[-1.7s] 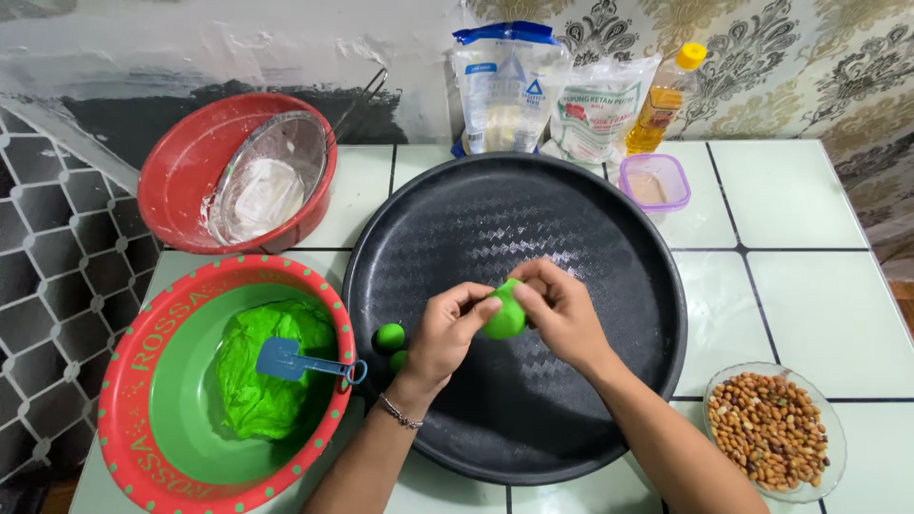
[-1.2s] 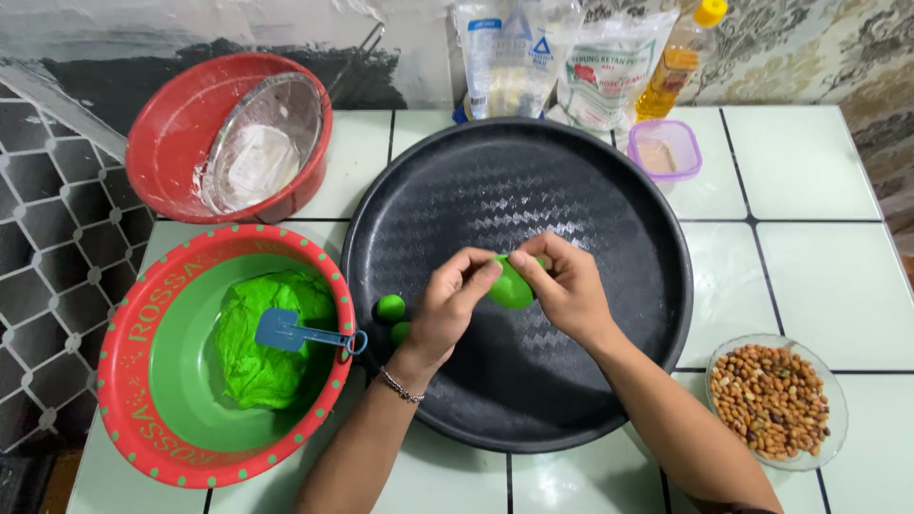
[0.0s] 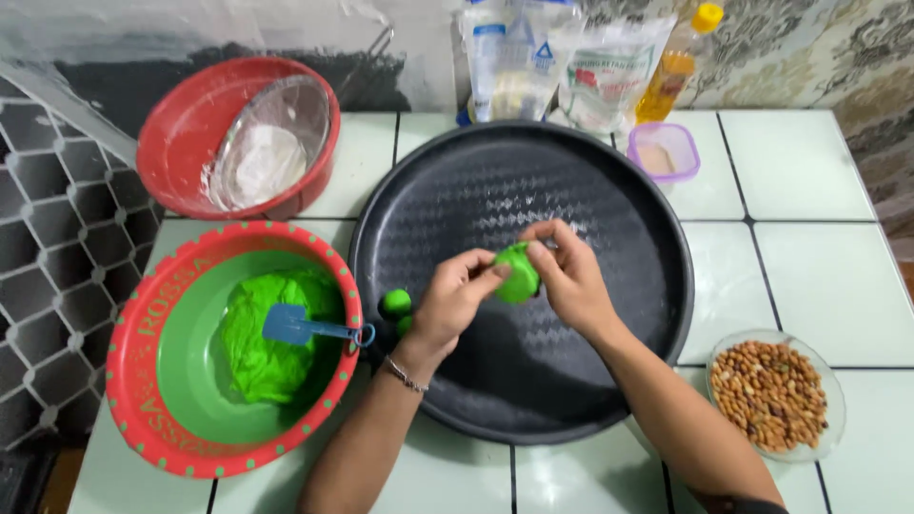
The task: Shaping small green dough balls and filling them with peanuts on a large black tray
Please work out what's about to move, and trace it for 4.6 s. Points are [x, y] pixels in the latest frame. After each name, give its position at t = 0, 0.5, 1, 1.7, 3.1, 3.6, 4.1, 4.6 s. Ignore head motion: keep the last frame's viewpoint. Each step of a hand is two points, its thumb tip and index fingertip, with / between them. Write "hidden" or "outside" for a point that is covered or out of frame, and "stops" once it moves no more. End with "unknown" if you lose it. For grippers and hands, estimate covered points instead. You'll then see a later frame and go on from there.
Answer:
green dough disc: [517, 273] [515, 259] [513, 263] [515, 262] [522, 262] [529, 252] [526, 258] [515, 260]
left hand: [509, 266]/[512, 262] [513, 249]/[512, 242] [511, 236]/[517, 248] [518, 255]/[518, 241] [511, 238]/[519, 246] [514, 239]/[517, 247] [529, 246]/[531, 239] [511, 236]/[515, 240]
right hand: [532, 244]/[520, 239] [523, 249]/[515, 243] [530, 244]/[523, 255] [539, 239]/[530, 241] [531, 249]/[529, 246] [554, 236]/[536, 229] [532, 242]/[523, 246] [530, 244]/[520, 253]

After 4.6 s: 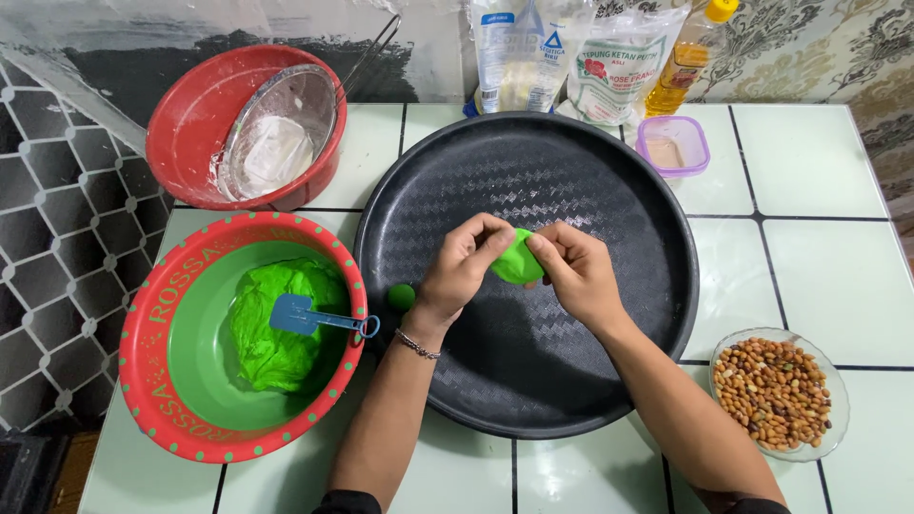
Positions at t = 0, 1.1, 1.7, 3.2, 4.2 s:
left hand: [513, 233]/[517, 237] [516, 246]/[511, 240] [513, 234]/[519, 244] [534, 266]/[528, 253] [523, 244]/[524, 247]
right hand: [532, 241]/[522, 250] [535, 240]/[529, 238] [538, 236]/[532, 246] [551, 234]/[544, 234] [528, 244]/[525, 238]

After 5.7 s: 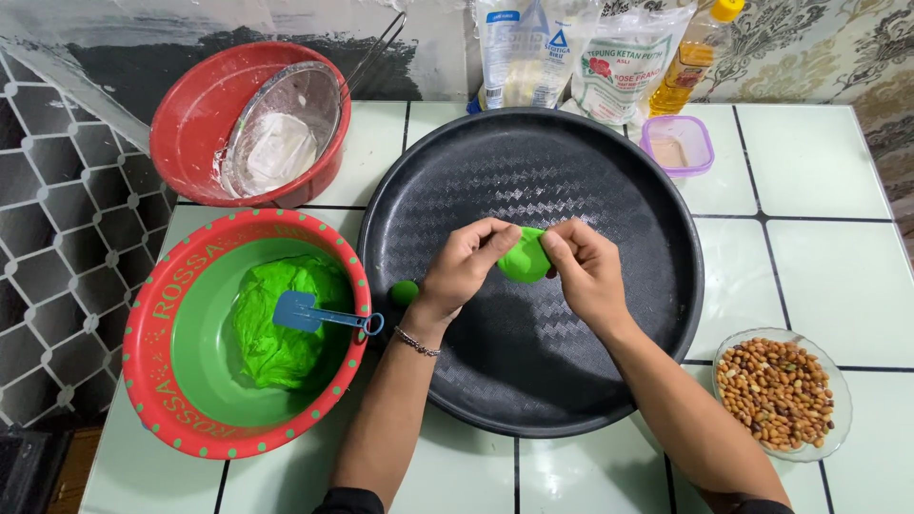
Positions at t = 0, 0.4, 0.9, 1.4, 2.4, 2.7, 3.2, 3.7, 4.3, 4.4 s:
left hand: [518, 229]/[526, 237] [519, 236]/[523, 236] [524, 242]/[527, 248] [527, 243]/[528, 248] [521, 243]/[525, 249] [528, 246]/[529, 249] [523, 239]/[525, 243] [533, 241]/[531, 265] [525, 240]/[529, 241] [526, 241]/[528, 242]
right hand: [552, 237]/[543, 240] [555, 232]/[544, 235] [547, 240]/[537, 223] [554, 234]/[552, 224] [549, 241]/[536, 229] [557, 234]/[541, 243] [543, 241]/[529, 242] [548, 240]/[530, 236] [547, 239]/[539, 250] [557, 234]/[533, 244]

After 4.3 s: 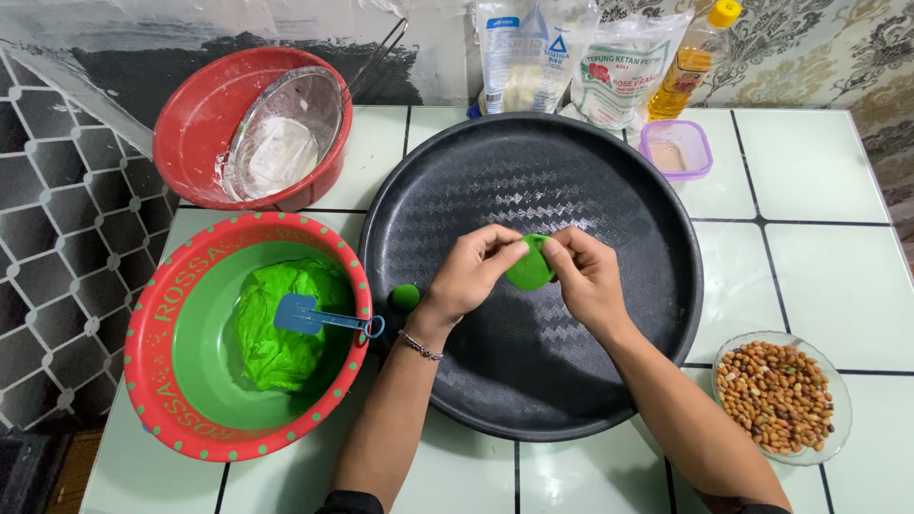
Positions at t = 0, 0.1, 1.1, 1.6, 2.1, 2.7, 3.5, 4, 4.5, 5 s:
right hand: [548, 243]/[540, 254] [558, 237]/[533, 248] [545, 244]/[539, 227] [530, 255]/[539, 231] [535, 250]/[535, 232] [550, 242]/[551, 228] [551, 240]/[547, 239] [563, 238]/[551, 240] [546, 243]/[544, 240] [551, 243]/[545, 235]

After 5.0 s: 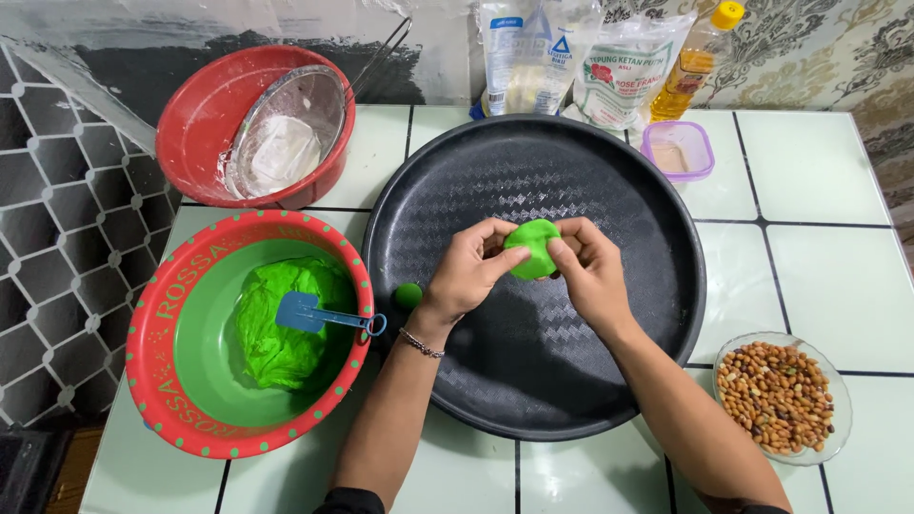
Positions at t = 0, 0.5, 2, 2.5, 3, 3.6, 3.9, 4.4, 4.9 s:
left hand: [530, 251]/[530, 234] [527, 249]/[528, 238] [534, 251]/[532, 241] [531, 247]/[534, 246] [530, 246]/[532, 246] [523, 233]/[527, 223] [522, 233]/[517, 208] [530, 244]/[532, 233] [532, 245]/[534, 239]
right hand: [552, 242]/[546, 235] [546, 243]/[543, 235] [553, 239]/[549, 237] [545, 247]/[541, 243] [553, 248]/[545, 218] [548, 245]/[545, 224] [546, 248]/[554, 215] [548, 245]/[541, 244] [541, 254]/[541, 232]

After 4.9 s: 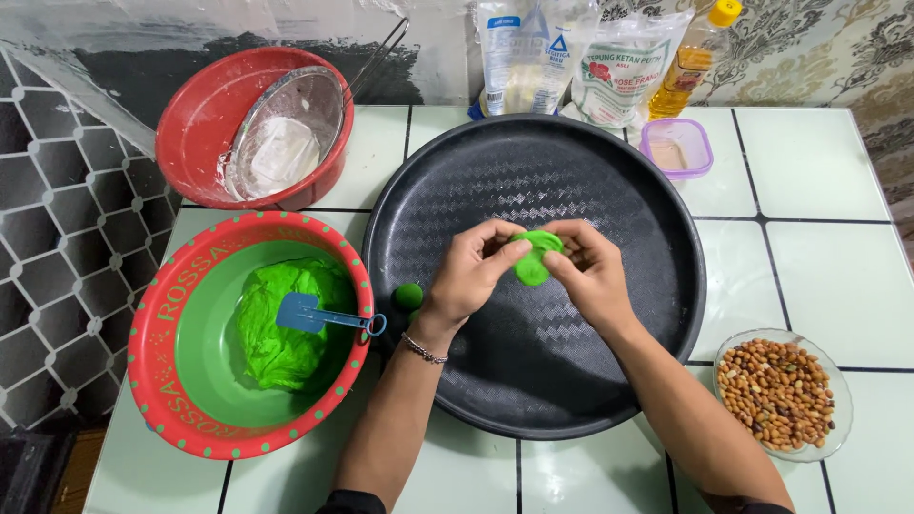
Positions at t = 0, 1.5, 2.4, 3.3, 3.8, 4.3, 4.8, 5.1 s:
green dough disc: [536, 257] [529, 255] [555, 261] [522, 257] [522, 256] [540, 270] [548, 276] [548, 275]
left hand: [530, 244]/[533, 238] [525, 240]/[525, 240] [473, 204]/[585, 193] [453, 202]/[557, 195] [451, 200]/[555, 193] [477, 206]/[581, 207] [485, 212]/[580, 214] [487, 211]/[578, 215]
right hand: [540, 252]/[539, 231] [550, 244]/[542, 233] [570, 289]/[577, 226] [549, 321]/[533, 258] [555, 314]/[542, 264] [548, 318]/[539, 241] [539, 323]/[528, 263] [535, 327]/[527, 267]

